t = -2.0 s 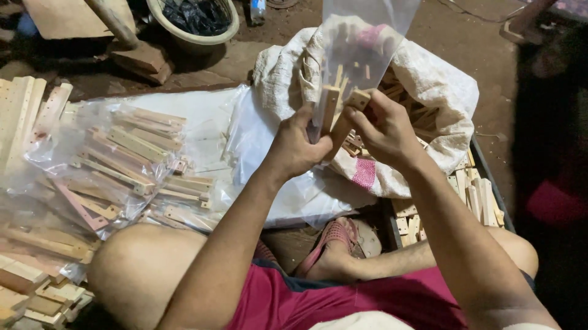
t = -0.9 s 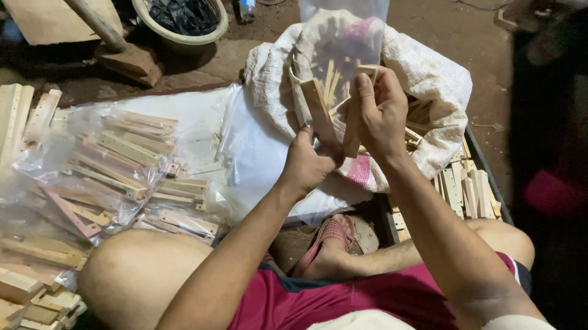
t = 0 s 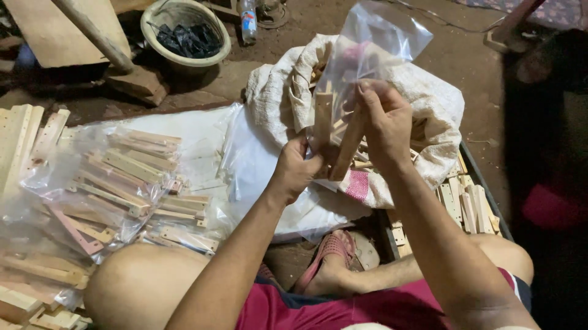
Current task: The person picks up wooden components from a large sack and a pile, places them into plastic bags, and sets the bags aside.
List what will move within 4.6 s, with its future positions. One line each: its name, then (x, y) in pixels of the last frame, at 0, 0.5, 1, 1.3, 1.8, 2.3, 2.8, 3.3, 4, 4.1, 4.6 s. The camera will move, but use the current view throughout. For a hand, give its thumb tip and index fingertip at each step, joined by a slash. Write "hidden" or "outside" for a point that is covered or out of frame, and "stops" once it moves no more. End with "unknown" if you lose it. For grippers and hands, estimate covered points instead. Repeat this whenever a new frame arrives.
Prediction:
clear plastic bag: (363, 82) (353, 98) (305, 164) (293, 174) (301, 176) (301, 173) (300, 167) (301, 156) (311, 170) (312, 171) (310, 166)
short brown wooden block: (350, 142) (341, 138) (306, 183) (295, 187) (300, 187) (300, 185) (299, 176) (297, 166) hidden hidden hidden
reddish wooden strip: hidden hidden hidden (366, 125) (366, 125) (366, 125) (366, 125) (372, 129) (345, 148) (319, 148) (302, 161)
left hand: (337, 146)/(333, 147) (322, 127)/(317, 126) (291, 141)/(295, 140) (293, 144)/(290, 152) (294, 159)/(273, 145) (289, 162)/(284, 152) (286, 152)/(288, 150) (287, 147)/(289, 143) (301, 155)/(303, 152) stops
right hand: (365, 84)/(356, 91) (363, 68)/(365, 69) (317, 150)/(316, 148) (299, 171)/(312, 172) (312, 156)/(319, 165) (310, 156)/(315, 165) (355, 140)/(362, 146) (360, 142)/(361, 147) (410, 146)/(412, 148) (364, 142)/(378, 151) (343, 122)/(346, 126)

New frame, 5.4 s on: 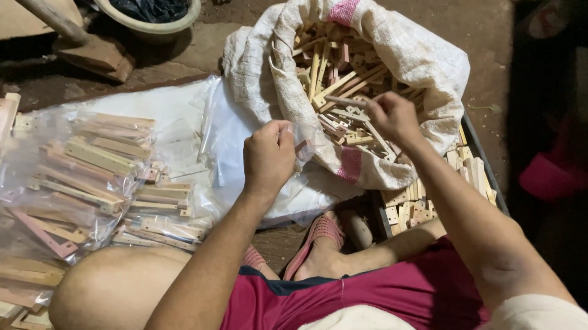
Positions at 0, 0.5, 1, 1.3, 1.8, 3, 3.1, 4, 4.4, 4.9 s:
clear plastic bag: (304, 145) (308, 145) (304, 147) (305, 146) (301, 146) (311, 127) (312, 124) (348, 50) (307, 98) (281, 150)
short brown wooden block: hidden hidden hidden hidden hidden hidden hidden (325, 95) (304, 156) hidden
reddish wooden strip: (302, 146) (293, 156) hidden hidden hidden hidden hidden (292, 82) hidden hidden
grayish wooden strip with holes: (347, 102) (410, 82) (377, 99) (338, 127) hidden hidden hidden (328, 63) hidden hidden
left hand: (288, 130)/(295, 128) (294, 131)/(298, 128) (291, 128)/(296, 131) (292, 127)/(296, 128) (294, 125)/(300, 124) (301, 132)/(306, 118) (300, 125)/(305, 110) (297, 136)/(292, 117) (302, 121)/(270, 82) (267, 110)/(260, 99)
right hand: (366, 107)/(368, 106) (499, 50)/(494, 74) (441, 58)/(451, 67) (375, 93)/(387, 100) (309, 128)/(315, 128) (285, 178)/(287, 164) (282, 173)/(288, 164) (317, 70)/(305, 78) (294, 114)/(297, 128) (282, 157)/(289, 176)

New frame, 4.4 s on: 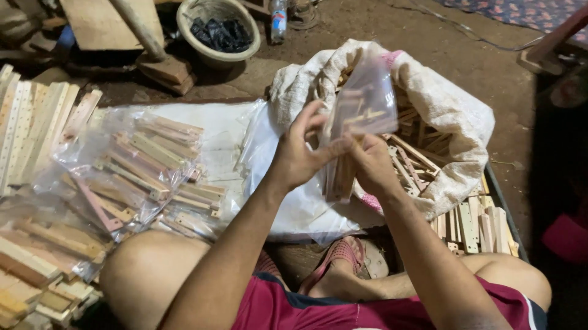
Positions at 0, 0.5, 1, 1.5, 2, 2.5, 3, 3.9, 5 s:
clear plastic bag: (358, 124) (329, 164) (332, 148) (356, 128) (332, 146) (234, 165) (62, 211) (95, 207) (95, 207)
clear plastic bag: hidden hidden hidden hidden hidden hidden hidden (281, 162) (326, 167)
short brown wooden block: (345, 174) hidden hidden hidden (331, 189) (261, 186) (105, 213) hidden hidden
reddish wooden strip: hidden hidden hidden hidden hidden (236, 184) (69, 217) hidden hidden
grayish wooden strip with holes: hidden hidden hidden hidden hidden (242, 180) (83, 215) hidden hidden
left hand: (351, 142)/(326, 108) (324, 129)/(317, 120) (341, 134)/(336, 128) (353, 167)/(352, 140) (331, 143)/(331, 131) (182, 124)/(189, 134) (76, 200)/(69, 213) (236, 140)/(223, 130) (320, 145)/(323, 141)
right hand: (341, 138)/(342, 150) (324, 173)/(327, 191) (337, 145)/(333, 142) (361, 100)/(352, 112) (332, 140)/(332, 125) (251, 221)/(262, 213) (114, 230)/(126, 214) (305, 188)/(316, 170) (332, 186)/(341, 175)

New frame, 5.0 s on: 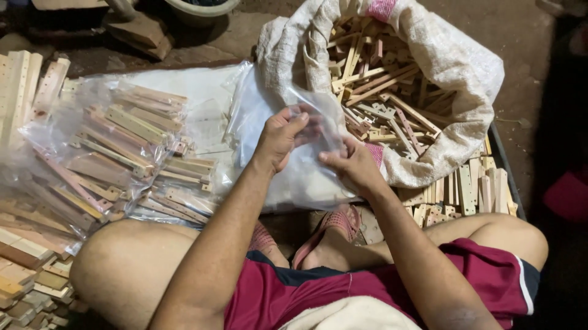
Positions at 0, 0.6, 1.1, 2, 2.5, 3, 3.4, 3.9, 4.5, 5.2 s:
clear plastic bag: (314, 138) (310, 126) (306, 142) (324, 137) (306, 137) (306, 137) (339, 142) (382, 173) (378, 165) (364, 162)
flat tan wooden block: hidden hidden hidden hidden hidden hidden hidden hidden (457, 173) (405, 133)
pink wooden strip: (409, 130) (409, 130) (409, 130) (409, 130) (409, 130) (397, 124) (388, 119) (414, 110) stops
left hand: (305, 114)/(309, 110) (292, 93)/(290, 89) (308, 126)/(316, 93) (312, 119)/(310, 115) (300, 106)/(301, 104) (313, 102)/(313, 100) (355, 111)/(355, 108) (405, 147)/(403, 145) (394, 138)/(394, 135) (375, 130)/(376, 127)
right hand: (320, 159)/(330, 146) (316, 177)/(318, 175) (327, 125)/(328, 125) (382, 112)/(384, 115) (409, 147)/(416, 151) (408, 116)/(410, 107) (382, 151)/(388, 138) (434, 192)/(442, 192) (467, 187)/(469, 196) (408, 158)/(416, 153)

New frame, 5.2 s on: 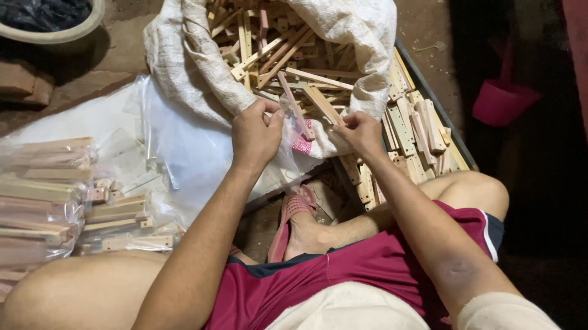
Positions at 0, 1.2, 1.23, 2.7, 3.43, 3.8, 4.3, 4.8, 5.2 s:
clear plastic bag: (287, 151) (263, 139) (262, 136) (253, 140) (257, 121) (220, 95) (219, 72) (191, 141) (206, 139)
flat tan wooden block: (323, 105) hidden hidden hidden hidden (219, 129) (172, 112) (205, 158) hidden
flat tan wooden block: (327, 107) (310, 143) (310, 143) (274, 102) (229, 119) (203, 128) (146, 110) (198, 158) hidden
left hand: (280, 118)/(280, 114) (242, 98)/(243, 102) (241, 97)/(242, 101) (230, 107)/(229, 113) (230, 104)/(227, 105) (148, 97)/(165, 94) (87, 97)/(99, 89) (126, 104)/(118, 102) (178, 128)/(177, 126)
right hand: (334, 129)/(341, 122) (274, 102)/(284, 110) (273, 107)/(282, 110) (313, 81)/(321, 72) (252, 111)/(250, 82) (226, 71)/(197, 57) (258, 13)/outside (184, 106)/(182, 108) (192, 110)/(196, 108)

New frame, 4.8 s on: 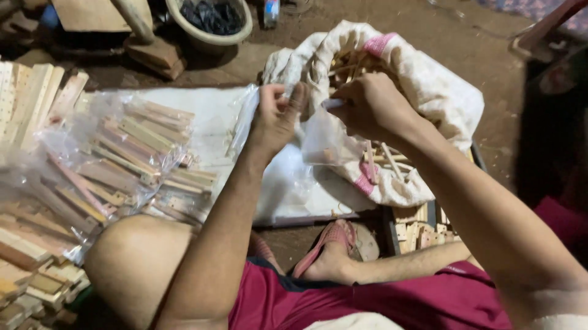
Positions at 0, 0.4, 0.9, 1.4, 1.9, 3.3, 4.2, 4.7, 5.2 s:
clear plastic bag: (329, 138) (330, 142) (333, 141) (337, 142) (337, 143) (339, 140) (345, 139) stops
pink wooden strip: (370, 160) (370, 160) (376, 143) (364, 153) (353, 163) hidden hidden hidden hidden
pale wooden strip: hidden hidden (365, 103) (365, 103) (365, 103) (365, 103) (365, 103) (374, 101) (418, 84)
left hand: (306, 95)/(285, 93) (319, 126)/(316, 125) (320, 122)/(321, 126) (326, 121)/(324, 128) (325, 124)/(325, 126) (338, 126)/(337, 129) (335, 124)/(334, 126) (335, 122)/(335, 122) (332, 118)/(332, 121)
right hand: (340, 111)/(335, 113) (331, 118)/(330, 118) (377, 183)/(384, 176) (454, 135)/(456, 143) (331, 194)/(343, 199) (342, 146)/(345, 145) (376, 149)/(379, 146) (344, 121)/(359, 130) (447, 130)/(446, 130)

